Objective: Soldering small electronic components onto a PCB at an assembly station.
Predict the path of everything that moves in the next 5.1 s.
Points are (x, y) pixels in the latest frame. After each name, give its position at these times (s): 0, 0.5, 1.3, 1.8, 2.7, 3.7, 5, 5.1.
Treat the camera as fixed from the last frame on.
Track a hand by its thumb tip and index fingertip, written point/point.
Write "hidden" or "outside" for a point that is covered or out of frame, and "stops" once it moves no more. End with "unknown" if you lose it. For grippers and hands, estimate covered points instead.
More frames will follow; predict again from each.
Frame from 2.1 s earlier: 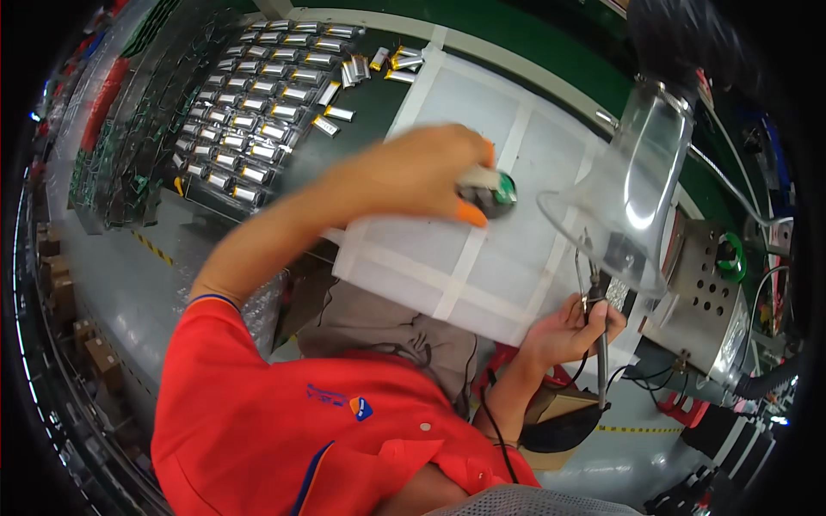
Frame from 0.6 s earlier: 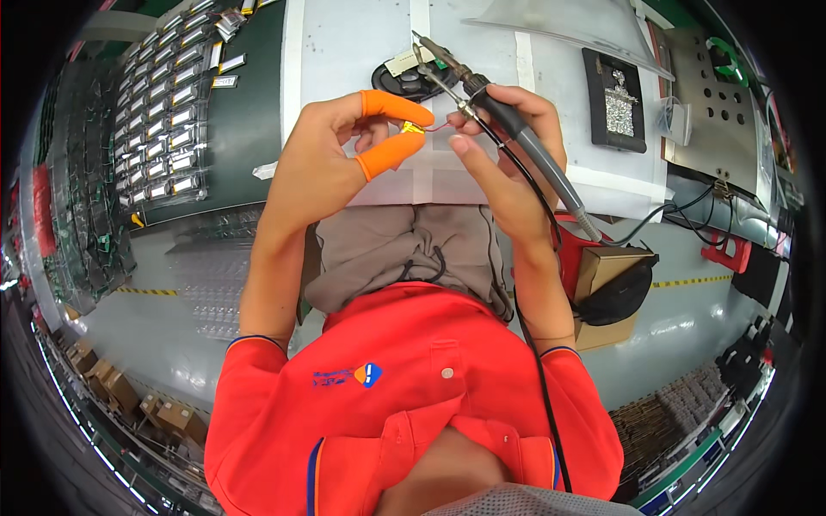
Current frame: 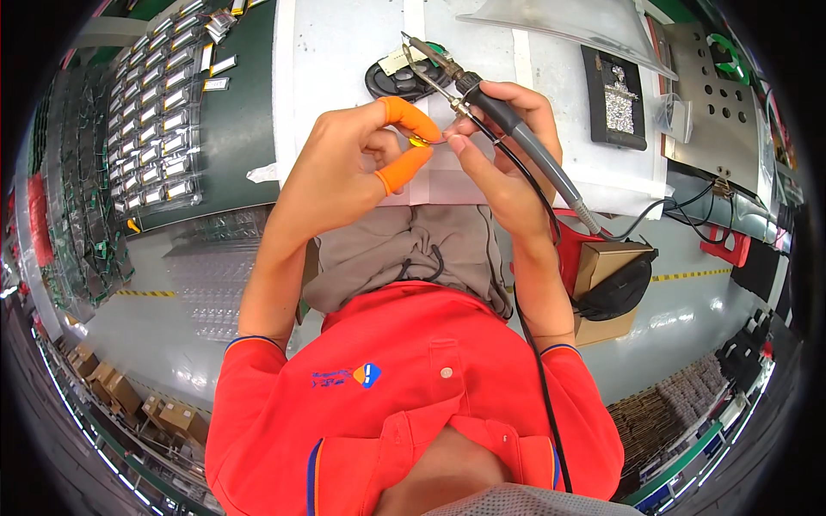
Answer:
grey soldering iron: (505, 117) (501, 115) (547, 106) (543, 100) (549, 102) (548, 104) (577, 132) (580, 136)
black oval housing with green PCB: (408, 74) (408, 74) (408, 74) (408, 74) (408, 74) (408, 74) outside outside
small silver battery with yellow tape: (410, 138) (412, 143) (383, 56) (380, 57) (379, 59) hidden outside outside
left hand: (420, 159)/(424, 139) (424, 160)/(421, 141) (405, 50)/(397, 43) (403, 51)/(398, 46) (404, 55)/(397, 49) (405, 48)/(400, 42) outside outside
right hand: (454, 140)/(482, 88) (452, 144)/(475, 90) (527, 93)/(543, 91) (517, 88)/(532, 84) (531, 88)/(543, 85) (520, 88)/(533, 86) (554, 102)/(565, 99) (551, 111)/(565, 105)

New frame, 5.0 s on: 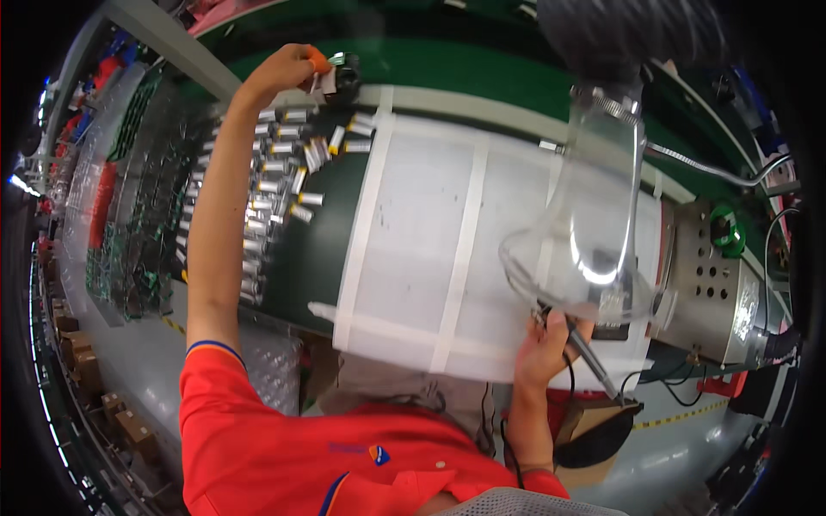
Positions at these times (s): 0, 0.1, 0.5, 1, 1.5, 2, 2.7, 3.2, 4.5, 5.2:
grey soldering iron: (569, 335) (571, 338) (564, 340) (568, 334) (578, 331) (572, 333) (508, 315) (511, 313) (543, 322) (545, 319)
black oval housing with green PCB: (338, 80) (313, 61) (300, 48) (300, 48) hidden hidden hidden hidden hidden hidden
black oval housing with green PCB: hidden outside outside (356, 29) (441, 293) (447, 295) stops
small silver battery with yellow tape: (314, 83) (299, 67) (283, 51) (283, 51) hidden hidden hidden hidden hidden hidden
small silver battery with yellow tape: (310, 199) (310, 199) (310, 199) (310, 199) (310, 199) (335, 189) (439, 309) (441, 316) (426, 269) (425, 270)
left hand: (324, 65)/(321, 70) (313, 45)/(301, 47) (367, 11)/(362, 1) (361, 33)/(352, 24) (438, 299)/(439, 267) (336, 198)/(342, 183) (447, 316)/(452, 288) (439, 319)/(455, 302) (447, 271)/(438, 266) (441, 273)/(438, 267)
right hand: (557, 311)/(567, 306) (554, 316)/(567, 310) (557, 321)/(562, 324) (561, 319)/(576, 312) (580, 309)/(582, 313) (568, 314)/(573, 314) (462, 324)/(492, 286) (468, 317)/(495, 283) (524, 307)/(536, 309) (535, 306)/(545, 308)

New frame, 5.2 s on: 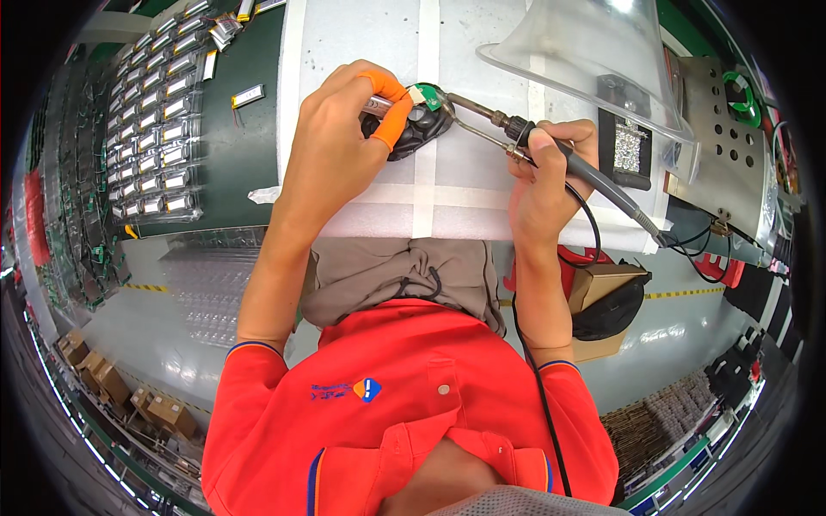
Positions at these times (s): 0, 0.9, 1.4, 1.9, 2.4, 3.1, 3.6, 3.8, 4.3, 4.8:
grey soldering iron: (552, 150) (554, 156) (548, 152) (552, 154) (571, 168) (572, 179) (581, 187) (569, 181) (584, 175) (587, 166)
black oval housing with green PCB: (410, 123) (410, 123) (410, 123) (410, 123) (376, 86) outside hidden hidden hidden hidden
black oval housing with green PCB: hidden hidden hidden hidden hidden hidden hidden hidden outside (407, 127)
small silver battery with yellow tape: (377, 106) (378, 100) (379, 100) (378, 99) (319, 78) outside outside outside hidden hidden
left hand: (400, 107)/(394, 99) (401, 101)/(398, 92) (395, 105)/(396, 95) (400, 103)/(398, 91) (349, 71)/(339, 69) outside unknown
right hand: (535, 133)/(550, 136) (534, 137)/(548, 138) (522, 133)/(538, 136) (534, 136)/(548, 139) (560, 145)/(570, 153) (547, 147)/(559, 150) (552, 158)/(566, 155) (553, 160)/(563, 167) (567, 149)/(578, 148) (591, 149)/(589, 151)

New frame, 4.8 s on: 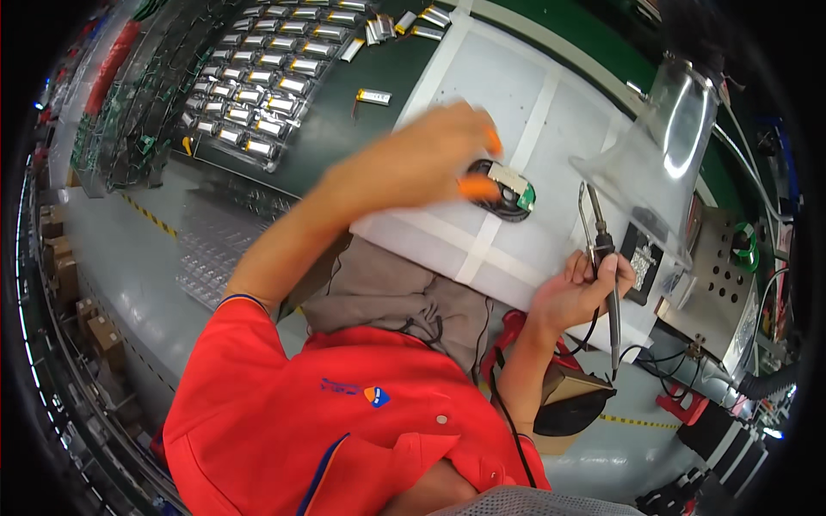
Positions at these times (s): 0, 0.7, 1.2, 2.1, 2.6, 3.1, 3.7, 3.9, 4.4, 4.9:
grey soldering iron: (608, 271) (563, 256) (553, 237) (561, 239) (580, 267) (574, 268) (578, 271) stops
small silver battery with yellow tape: (373, 97) (434, 165) (474, 205) (471, 210) (480, 175) (486, 172) (487, 172) (486, 171) (482, 154) (474, 150)
left hand: (479, 181)/(484, 149) (444, 175)/(448, 152) (491, 219)/(493, 217) (498, 228)/(498, 220) (501, 186)/(499, 175) (499, 177)/(499, 173) (490, 173)/(494, 173) (497, 176)/(498, 172) (508, 171)/(505, 158) (500, 162)/(502, 150)
right hand: (616, 258)/(612, 260) (558, 239)/(566, 231) (506, 233)/(551, 212) (514, 234)/(560, 214) (568, 245)/(581, 247) (565, 249)/(577, 259) (569, 252)/(580, 263) stops

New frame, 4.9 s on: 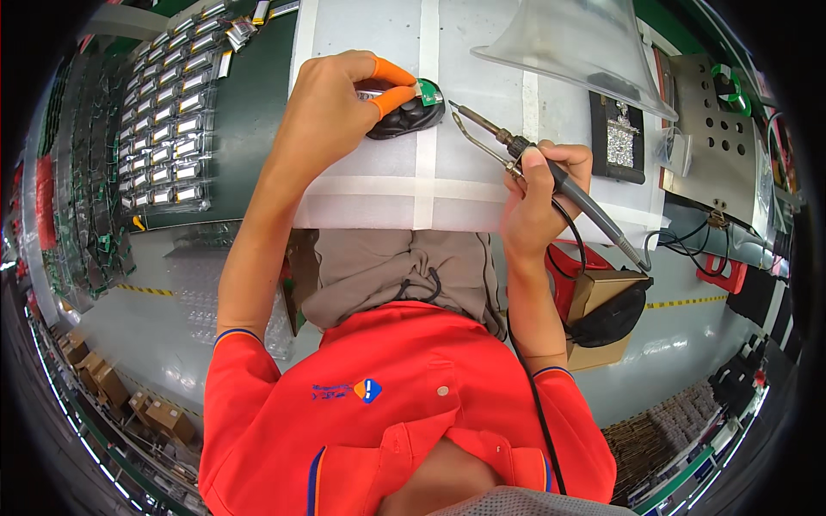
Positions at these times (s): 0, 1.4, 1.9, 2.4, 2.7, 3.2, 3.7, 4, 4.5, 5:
grey soldering iron: (549, 169) (528, 144) (532, 147) (578, 163) (593, 181) (583, 183) (578, 181) (583, 188) (603, 163) (600, 171)
black oval housing with green PCB: (405, 110) (405, 110) (405, 110) (385, 72) outside outside outside outside hidden hidden
black oval housing with green PCB: hidden hidden hidden hidden hidden hidden hidden outside (424, 98) (432, 105)
small silver battery with yellow tape: (372, 94) hidden hidden (345, 76) outside hidden hidden hidden hidden hidden
left hand: (404, 91)/(402, 79) (404, 76)/(404, 74) (396, 76)/(401, 74) (360, 52)/(357, 54) outside outside unknown
right hand: (529, 151)/(547, 154) (499, 123)/(521, 126) (509, 130)/(529, 131) (565, 142)/(581, 149) (576, 156)/(590, 166) (568, 163)/(583, 167) (572, 172)/(579, 184) (578, 171)/(591, 163) (603, 146)/(605, 159) (598, 150)/(603, 158)

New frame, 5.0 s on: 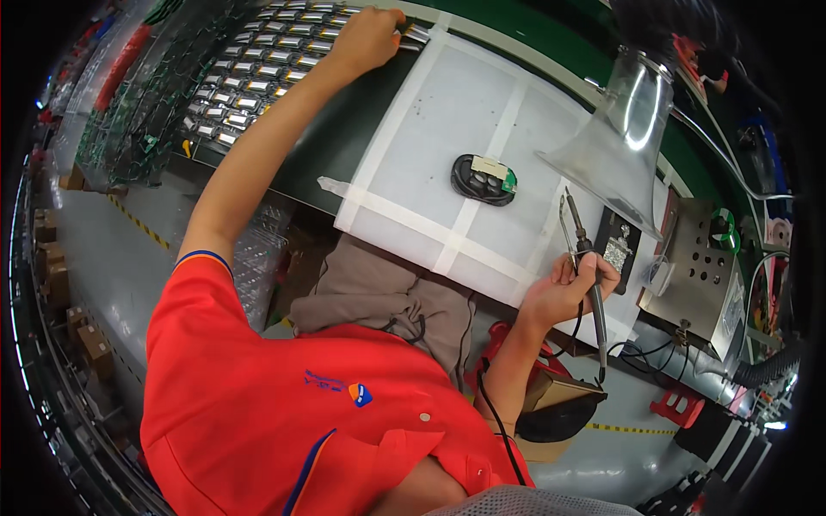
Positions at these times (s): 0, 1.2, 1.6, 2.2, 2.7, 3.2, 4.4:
grey soldering iron: (591, 272) (535, 243) (542, 235) (563, 254) (559, 247) (564, 252) (622, 349)
small silver battery with yellow tape: hidden (464, 217) (467, 220) (473, 166) (476, 167) (476, 165) (480, 159)
left hand: (397, 32)/(397, 21) (461, 228)/(479, 215) (476, 238)/(477, 227) (485, 170)/(487, 166) (486, 172)/(490, 165) (485, 169)/(488, 163) (493, 168)/(490, 162)
right hand: (595, 255)/(596, 263) (492, 239)/(528, 213) (496, 238)/(536, 210) (555, 239)/(566, 244) (547, 229)/(558, 235) (557, 235)/(567, 242) (630, 356)/(628, 347)

